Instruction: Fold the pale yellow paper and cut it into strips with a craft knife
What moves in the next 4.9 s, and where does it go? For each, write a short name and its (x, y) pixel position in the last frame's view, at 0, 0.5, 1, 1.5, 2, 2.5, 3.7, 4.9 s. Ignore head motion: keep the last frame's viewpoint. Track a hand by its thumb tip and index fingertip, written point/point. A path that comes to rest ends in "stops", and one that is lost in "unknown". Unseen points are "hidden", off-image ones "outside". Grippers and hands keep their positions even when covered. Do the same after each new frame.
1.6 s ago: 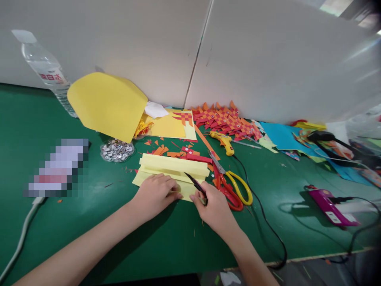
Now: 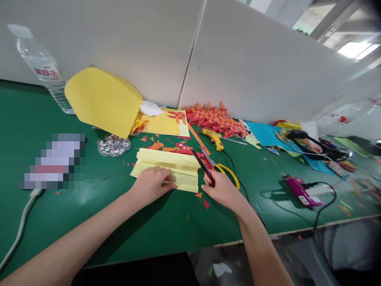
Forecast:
slim purple craft knife: (203, 166) (182, 167) (182, 167) (183, 167) (183, 168) (167, 176) (162, 194) (152, 186)
left hand: (175, 184)/(169, 183) (171, 184)/(162, 180) (156, 180)/(141, 177) (143, 177)/(129, 175) (133, 176)/(130, 177) (127, 178)/(129, 181) (130, 178)/(130, 164) (130, 180)/(132, 172)
right hand: (205, 187)/(210, 185) (182, 187)/(191, 187) (178, 187)/(190, 187) (179, 186)/(190, 186) (179, 184)/(192, 185) (168, 176)/(167, 181) (174, 197)/(167, 194) (164, 187)/(163, 189)

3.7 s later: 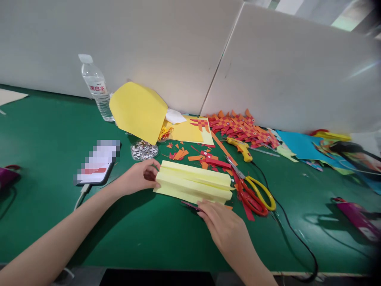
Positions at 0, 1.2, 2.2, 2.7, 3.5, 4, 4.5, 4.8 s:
pale yellow folded paper: (194, 183) (197, 183) (194, 174) stops
slim purple craft knife: (192, 206) (180, 195) (227, 204) (214, 184) (198, 183) (208, 181) (230, 180) (240, 180)
left hand: (160, 186)/(159, 171) (159, 187)/(161, 180) (161, 180)/(155, 174) stops
right hand: (205, 210)/(197, 207) (192, 198)/(191, 200) (223, 202)/(223, 202) (204, 184)/(208, 187) (186, 180)/(186, 181) (199, 178)/(199, 180) (221, 178)/(220, 178) (232, 178)/(231, 178)

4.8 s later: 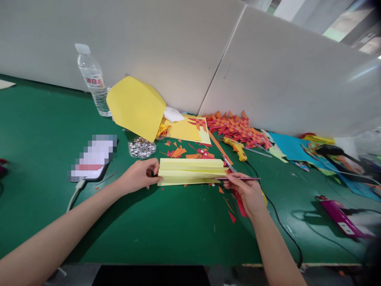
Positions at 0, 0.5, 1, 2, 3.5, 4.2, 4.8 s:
slim purple craft knife: (236, 179) (253, 180) (314, 198) (193, 179) (246, 187) (269, 193) (197, 183)
right hand: (229, 176)/(228, 176) (246, 178)/(246, 178) (284, 180)/(279, 183) (188, 177)/(191, 179) (236, 183)/(238, 185) (259, 188)/(261, 190) (188, 181)/(189, 184)

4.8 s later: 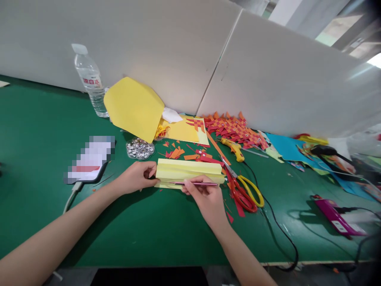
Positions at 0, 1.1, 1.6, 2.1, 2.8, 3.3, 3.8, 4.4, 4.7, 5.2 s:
slim purple craft knife: (195, 184) (245, 186) (252, 185) (223, 182) (196, 179) (232, 184) (236, 184) (228, 180) (248, 183) (232, 188)
right hand: (186, 182)/(187, 184) (237, 183)/(238, 185) (245, 183)/(247, 185) (216, 179)/(217, 182) (190, 178)/(193, 180) (222, 182)/(223, 184) (224, 181)/(226, 184) (220, 178)/(222, 181) (238, 180)/(241, 182) (222, 184)/(224, 188)

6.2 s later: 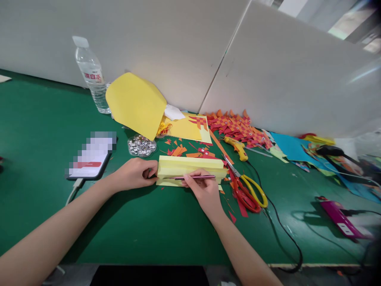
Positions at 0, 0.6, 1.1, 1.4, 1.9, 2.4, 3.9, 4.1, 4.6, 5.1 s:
slim purple craft knife: (192, 177) (193, 178) (214, 179) (206, 179) (200, 178) (226, 174) (206, 176) (207, 176) (207, 179) (190, 178)
right hand: (185, 175)/(188, 179) (186, 177)/(189, 180) (206, 174)/(207, 180) (198, 176)/(200, 180) (192, 176)/(194, 179) (220, 171)/(221, 176) (201, 171)/(204, 177) (201, 172)/(204, 178) (195, 175)/(196, 180) (184, 176)/(185, 179)

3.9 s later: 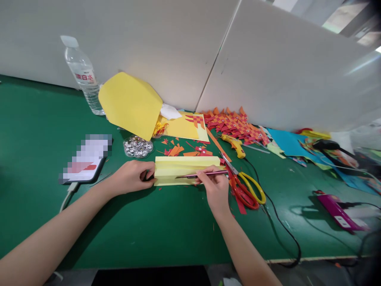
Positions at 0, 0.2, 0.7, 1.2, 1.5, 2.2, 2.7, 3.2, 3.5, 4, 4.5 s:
slim purple craft knife: (203, 175) (204, 175) (204, 178) (187, 178) (187, 178) (187, 178) (188, 179) (193, 178) (188, 179) stops
right hand: (198, 170)/(201, 176) (198, 171)/(201, 177) (192, 174)/(193, 180) (181, 175)/(182, 179) (180, 176)/(182, 179) (181, 176)/(182, 180) (181, 176)/(184, 181) (185, 175)/(187, 180) (181, 177)/(183, 181) stops

